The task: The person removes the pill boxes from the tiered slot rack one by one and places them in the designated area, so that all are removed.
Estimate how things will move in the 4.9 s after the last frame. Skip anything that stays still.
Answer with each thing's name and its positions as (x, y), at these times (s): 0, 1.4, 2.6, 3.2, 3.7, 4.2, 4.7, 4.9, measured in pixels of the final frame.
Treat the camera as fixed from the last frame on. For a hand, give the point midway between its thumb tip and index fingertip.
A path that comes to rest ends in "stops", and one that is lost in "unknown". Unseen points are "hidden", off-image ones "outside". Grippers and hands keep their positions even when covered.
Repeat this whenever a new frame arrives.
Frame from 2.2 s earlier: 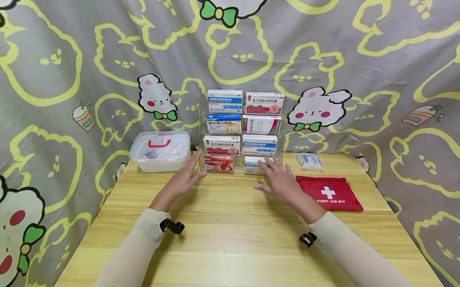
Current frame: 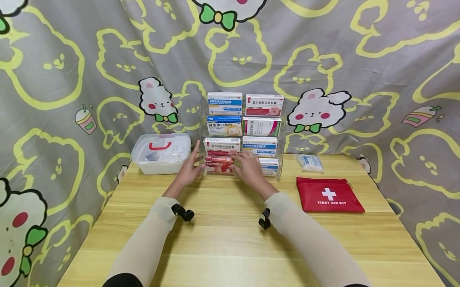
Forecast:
small red pill box: (219, 164) (219, 165) (223, 162) (225, 161) (225, 159) (226, 164) (226, 175) (226, 180)
right hand: (231, 161) (229, 161) (235, 157) (238, 155) (238, 152) (239, 158) (239, 167) (239, 172)

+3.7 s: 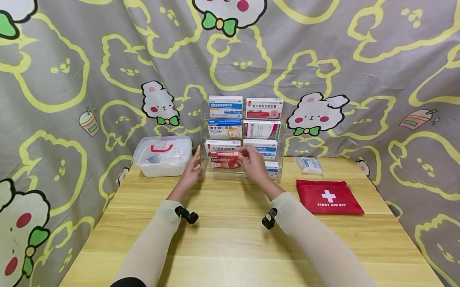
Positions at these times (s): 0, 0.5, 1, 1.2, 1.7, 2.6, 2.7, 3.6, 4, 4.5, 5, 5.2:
small red pill box: (226, 160) (227, 166) (227, 177) (227, 182) (227, 192) (227, 195) (227, 195) (226, 197) (225, 197) (225, 196) (223, 192) (223, 190)
right hand: (239, 154) (240, 160) (240, 169) (240, 174) (239, 183) (239, 188) (239, 188) (235, 189) (229, 202) (229, 203) (227, 198) (226, 196)

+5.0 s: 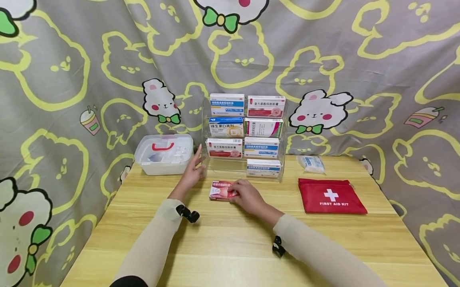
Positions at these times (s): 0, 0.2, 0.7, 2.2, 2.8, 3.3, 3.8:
right hand: (228, 196) (227, 194) (226, 191) (239, 181) (253, 173) (264, 167) (267, 167)

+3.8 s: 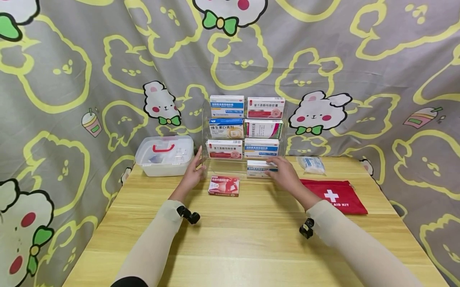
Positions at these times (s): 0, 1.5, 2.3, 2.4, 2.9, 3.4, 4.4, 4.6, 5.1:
blue and white pill box: (264, 169) (263, 170) (263, 165) (263, 165) (261, 164) (260, 173) (262, 195) stops
right hand: (267, 167) (267, 166) (266, 162) (266, 161) (266, 161) (265, 168) (266, 185) stops

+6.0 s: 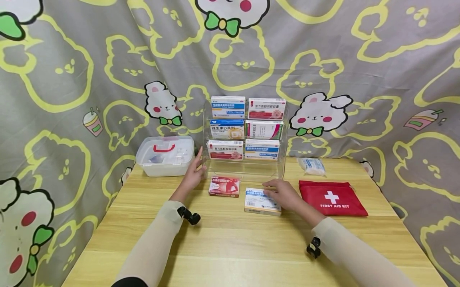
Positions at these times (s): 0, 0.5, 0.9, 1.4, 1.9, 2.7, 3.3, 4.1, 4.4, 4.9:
blue and white pill box: (263, 201) (262, 201) (262, 201) (260, 198) (258, 193) stops
right hand: (264, 190) (259, 205) (260, 207) (258, 203) (256, 198) (255, 195) (254, 195) (248, 172) (245, 164) (240, 148)

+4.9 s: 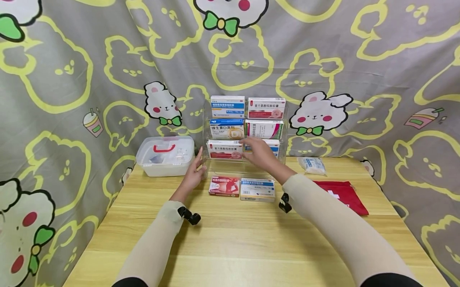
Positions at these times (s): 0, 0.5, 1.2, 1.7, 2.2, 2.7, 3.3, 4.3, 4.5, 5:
white and red pill box: (225, 149) (225, 149) (226, 150) (226, 150) (227, 146) (227, 143) (226, 141) (229, 149) (230, 154) (232, 170)
right hand: (239, 148) (237, 143) (237, 144) (237, 145) (238, 142) (239, 139) (239, 137) (242, 144) (244, 149) (246, 164)

